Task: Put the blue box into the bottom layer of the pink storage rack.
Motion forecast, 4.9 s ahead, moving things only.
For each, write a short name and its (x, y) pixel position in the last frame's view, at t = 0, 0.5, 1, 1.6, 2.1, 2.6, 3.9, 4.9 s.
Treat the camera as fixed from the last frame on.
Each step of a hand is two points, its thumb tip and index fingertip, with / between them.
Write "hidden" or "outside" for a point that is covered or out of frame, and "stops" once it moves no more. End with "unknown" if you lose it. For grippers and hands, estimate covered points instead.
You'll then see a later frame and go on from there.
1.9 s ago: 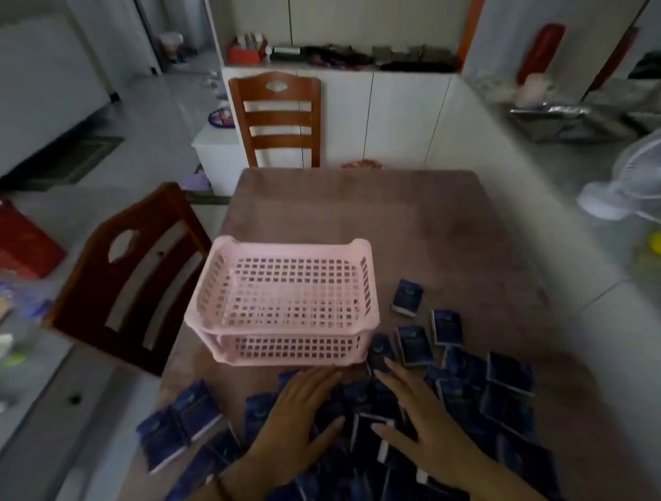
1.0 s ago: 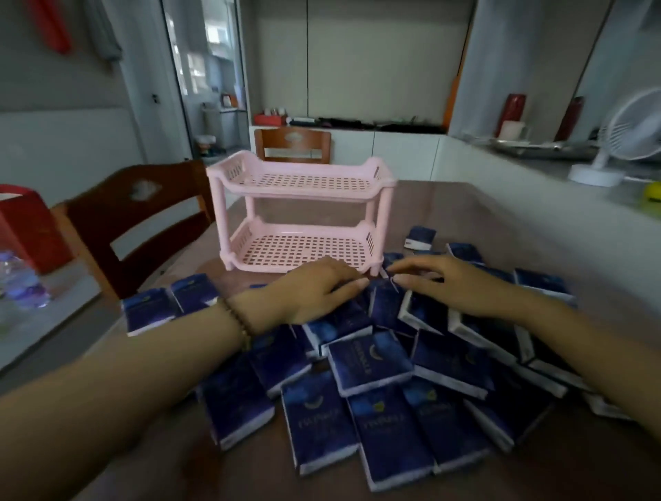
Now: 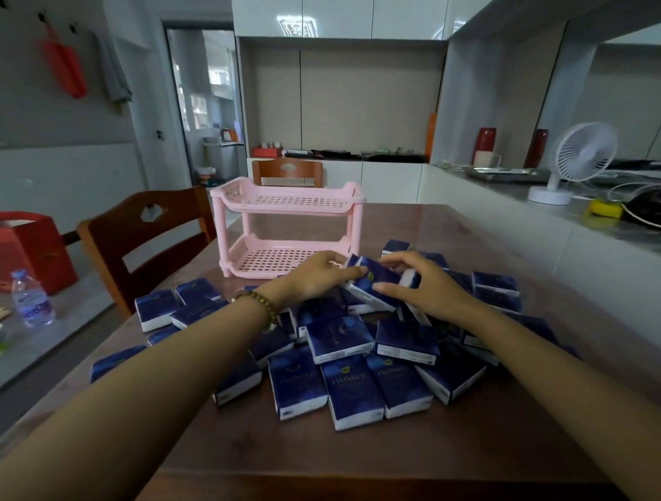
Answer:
blue tissue pack: (373, 283) (283, 246) (269, 242) (264, 246) stops
blue tissue pack: (356, 274) hidden hidden (266, 234) (265, 233) (264, 233) (260, 235) (256, 235)
left hand: (366, 271)/(360, 281) (264, 240)/(270, 241) (230, 236)/(221, 249) (236, 244)/(238, 244) (238, 246)/(237, 239) stops
right hand: (375, 285)/(375, 261) (288, 248)/(289, 237) (272, 244)/(275, 237) (264, 251)/(271, 238) (258, 251)/(265, 233) (258, 249)/(266, 231) (257, 251)/(265, 227) (260, 244)/(264, 232)

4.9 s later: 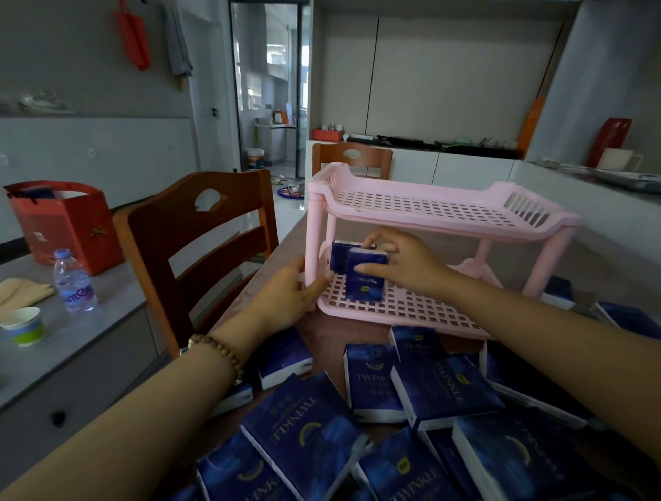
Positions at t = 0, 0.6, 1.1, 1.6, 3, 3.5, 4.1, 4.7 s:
blue tissue pack: (366, 275) (360, 270) (350, 266) (351, 267) (366, 268) stops
blue tissue pack: (446, 389) (446, 389) (446, 389) (446, 389) (386, 347) (408, 349) (400, 317) (379, 251)
blue tissue pack: hidden hidden hidden (521, 374) (501, 336) (444, 337) (404, 352) (369, 276)
left hand: (331, 270)/(321, 253) (331, 269)/(319, 257) (331, 269)/(320, 253) (334, 271)/(322, 251) (414, 321)/(419, 335) (459, 367)/(463, 343) (394, 364)/(403, 326) (340, 295)/(322, 258)
right hand: (358, 266)/(364, 248) (361, 271)/(361, 261) (367, 264)/(371, 249) (371, 263)/(377, 240) (534, 353)/(511, 315) (461, 360)/(459, 339) (422, 358)/(416, 312) (375, 274)/(383, 253)

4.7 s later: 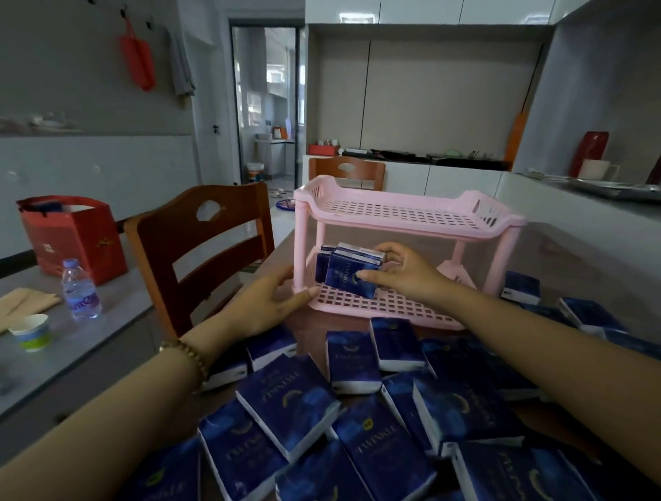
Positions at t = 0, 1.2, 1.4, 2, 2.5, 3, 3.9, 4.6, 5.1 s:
blue tissue pack: (360, 252) (338, 258) stops
blue tissue pack: (351, 274) (336, 268) stops
blue tissue pack: (352, 361) (352, 361) (352, 361) (350, 357) (343, 302) (354, 313) (345, 267) (342, 271) (336, 271)
blue tissue pack: (396, 343) (396, 343) (396, 343) (394, 343) (399, 310) (358, 344) (342, 286) (340, 291) (336, 290)
left hand: (323, 289)/(310, 259) (313, 273)/(289, 267) (343, 291)/(331, 294) (360, 366)/(355, 343) (341, 292)/(350, 288) (354, 346)/(347, 307) (333, 287)/(306, 233) (336, 293)/(330, 255) (332, 293)/(331, 256)
right hand: (357, 273)/(365, 254) (363, 275)/(366, 263) (392, 317)/(385, 309) (399, 357)/(395, 327) (410, 297)/(425, 286) (370, 347)/(357, 297) (350, 285)/(358, 260) (333, 251)/(347, 244) (341, 236)/(345, 244)

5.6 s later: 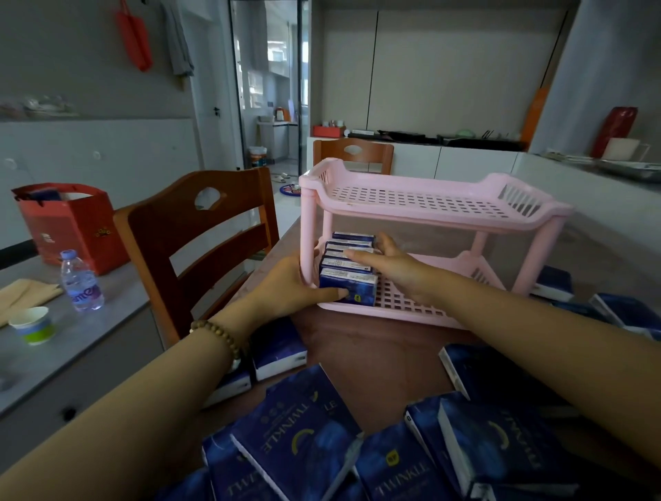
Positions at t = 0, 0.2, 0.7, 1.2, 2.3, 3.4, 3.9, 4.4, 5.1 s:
blue tissue pack: (229, 382) (229, 382) (191, 416) (169, 420) (412, 331) (404, 243) (401, 242) stops
blue tissue pack: (277, 348) (277, 348) (277, 348) (271, 334) (398, 342) (398, 261) stops
left hand: (343, 294)/(338, 252) (333, 297)/(315, 246) (249, 332)/(250, 317) (245, 332)/(236, 325) (374, 353)/(382, 320) (381, 293)/(372, 248) stops
right hand: (343, 252)/(357, 239) (357, 247)/(373, 222) (291, 356)/(286, 342) (267, 343)/(267, 301) (408, 353)/(400, 305) (400, 264)/(403, 240) (394, 264)/(402, 229) (409, 248)/(426, 233) (407, 265)/(423, 258)

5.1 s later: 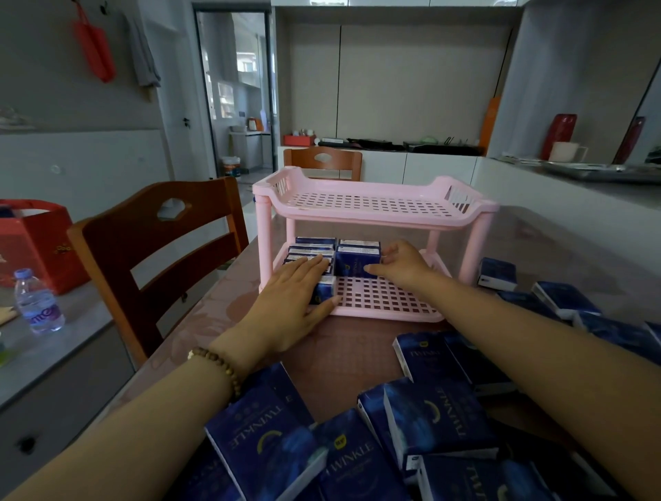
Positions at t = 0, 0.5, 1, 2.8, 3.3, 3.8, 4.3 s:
blue tissue pack: (358, 262) (375, 256) (364, 260) (357, 258) stops
pair of blue tissue packs: hidden hidden hidden (467, 481) (448, 419) (450, 406) (452, 389)
blue tissue pack: (265, 446) (265, 446) (265, 446) (302, 443) (351, 444) stops
left hand: (338, 293)/(329, 250) (341, 295)/(329, 252) (339, 298)/(328, 254) outside/(351, 372) (425, 373)/(404, 371) (453, 370)/(431, 344) (459, 429)/(425, 340)
right hand: (366, 265)/(380, 258) (375, 247)/(385, 237) (367, 272)/(372, 250) outside/(403, 378) (471, 499)/(443, 344) (458, 451)/(449, 350) (463, 422)/(449, 327)

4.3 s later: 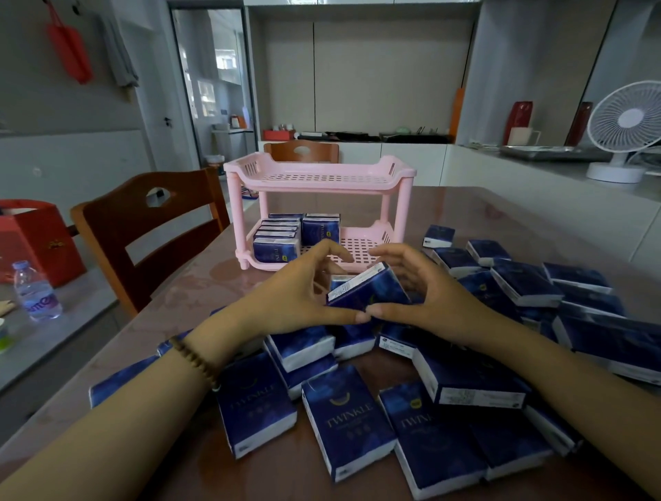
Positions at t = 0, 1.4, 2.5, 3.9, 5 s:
pair of blue tissue packs: (367, 294) (330, 240) (322, 239) (314, 237) hidden
blue tissue pack: (301, 345) (301, 345) (301, 345) (290, 267) (322, 230)
blue tissue pack: (305, 374) (305, 374) (305, 374) (347, 259) (310, 248)
left hand: (367, 316)/(352, 266) (288, 256)/(283, 227) (287, 262)/(283, 229) (282, 257)/(290, 239) (290, 241)/(298, 218)
right hand: (368, 308)/(365, 254) (331, 240)/(339, 219) (323, 242)/(334, 217) (357, 248)/(352, 229) (325, 256)/(324, 230)

